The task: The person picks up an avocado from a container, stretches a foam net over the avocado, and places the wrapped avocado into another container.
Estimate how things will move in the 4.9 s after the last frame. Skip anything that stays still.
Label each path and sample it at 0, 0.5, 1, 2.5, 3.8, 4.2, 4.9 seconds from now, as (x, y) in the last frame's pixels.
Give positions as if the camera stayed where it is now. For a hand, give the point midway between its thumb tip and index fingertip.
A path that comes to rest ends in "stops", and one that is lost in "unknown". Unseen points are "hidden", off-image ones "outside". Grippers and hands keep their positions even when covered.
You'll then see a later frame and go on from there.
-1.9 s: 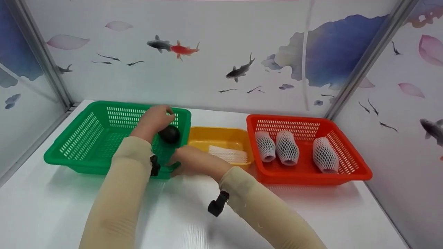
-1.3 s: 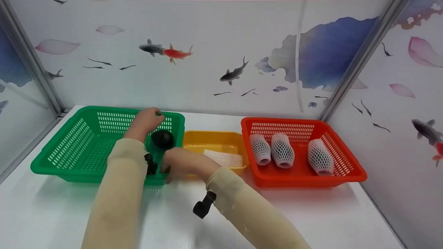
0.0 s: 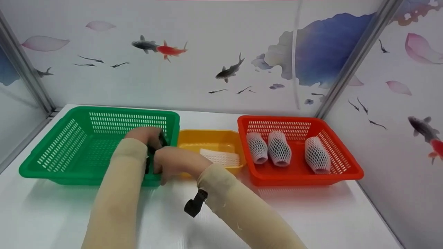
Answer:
dark avocado: (159, 140) (157, 139) (160, 126) (196, 131) (219, 176) (223, 190) (224, 195)
left hand: (165, 147) (165, 145) (169, 132) (205, 134) (220, 175) (224, 186) (223, 191)
right hand: (164, 182) (165, 181) (165, 181) (199, 129) (224, 176) (229, 192) (228, 195)

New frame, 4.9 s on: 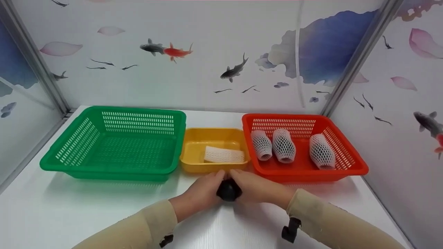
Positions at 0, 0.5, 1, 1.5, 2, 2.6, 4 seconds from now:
white foam net sleeve: (224, 155) (224, 155) (224, 155) (224, 155) (224, 155) (224, 155) (215, 159)
left hand: (228, 186) (227, 193) (223, 190) (223, 183) (222, 170) (219, 168) (218, 164)
right hand: (233, 190) (232, 193) (232, 191) (230, 185) (229, 172) (226, 160) (221, 162)

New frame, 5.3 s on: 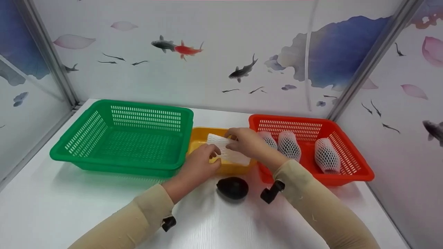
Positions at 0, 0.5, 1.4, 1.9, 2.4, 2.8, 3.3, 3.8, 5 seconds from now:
dark avocado: (233, 187) (233, 187) (233, 187) (233, 187) (232, 188) (230, 187) (236, 185) (242, 176) (240, 161)
white foam net sleeve: (228, 149) (225, 148) (218, 153) (216, 155) (211, 156) (210, 156) (207, 154) (208, 151) (211, 149)
left hand: (224, 159) (225, 159) (223, 149) (219, 152) (214, 152) (213, 150) (209, 146) (209, 141) (220, 144)
right hand: (228, 144) (227, 145) (226, 159) (235, 167) (233, 184) (233, 189) (238, 185) (247, 176) (248, 161)

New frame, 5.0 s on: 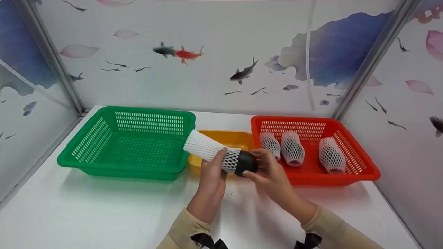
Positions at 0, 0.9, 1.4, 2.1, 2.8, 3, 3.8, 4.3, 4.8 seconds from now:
dark avocado: (242, 163) (230, 166) (230, 165) (234, 163) (234, 164) (234, 164) (233, 160) (231, 156) (231, 152)
white foam net sleeve: (212, 151) (203, 151) (205, 150) (217, 149) (223, 147) (224, 147) (230, 149) stops
left hand: (222, 146) (213, 145) (216, 145) (229, 146) (233, 147) stops

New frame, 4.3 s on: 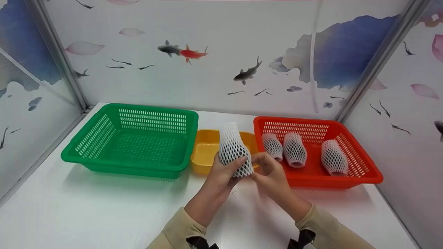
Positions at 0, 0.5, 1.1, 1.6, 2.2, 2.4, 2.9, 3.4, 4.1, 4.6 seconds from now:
dark avocado: (234, 156) (233, 152) (231, 146) (234, 143) (230, 143) (229, 143) (236, 144) (237, 146) (241, 150) (238, 152)
left hand: (240, 152) (238, 149) (237, 145) (241, 146) (236, 148) (235, 148) (225, 143) (223, 146) (233, 150) (233, 149)
right hand: (252, 166) (250, 161) (248, 156) (250, 158) (247, 154) (246, 153) (249, 147) (252, 150) (254, 150) (249, 154)

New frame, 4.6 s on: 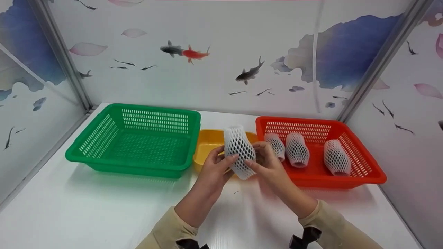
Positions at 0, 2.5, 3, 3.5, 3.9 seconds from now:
dark avocado: (240, 152) (314, 147) (319, 146) (324, 146) (323, 145)
white foam net sleeve: (240, 152) (314, 147) (319, 146) (324, 146) (323, 145)
left hand: (236, 149) (290, 180) stops
right hand: (251, 154) (318, 143) unknown

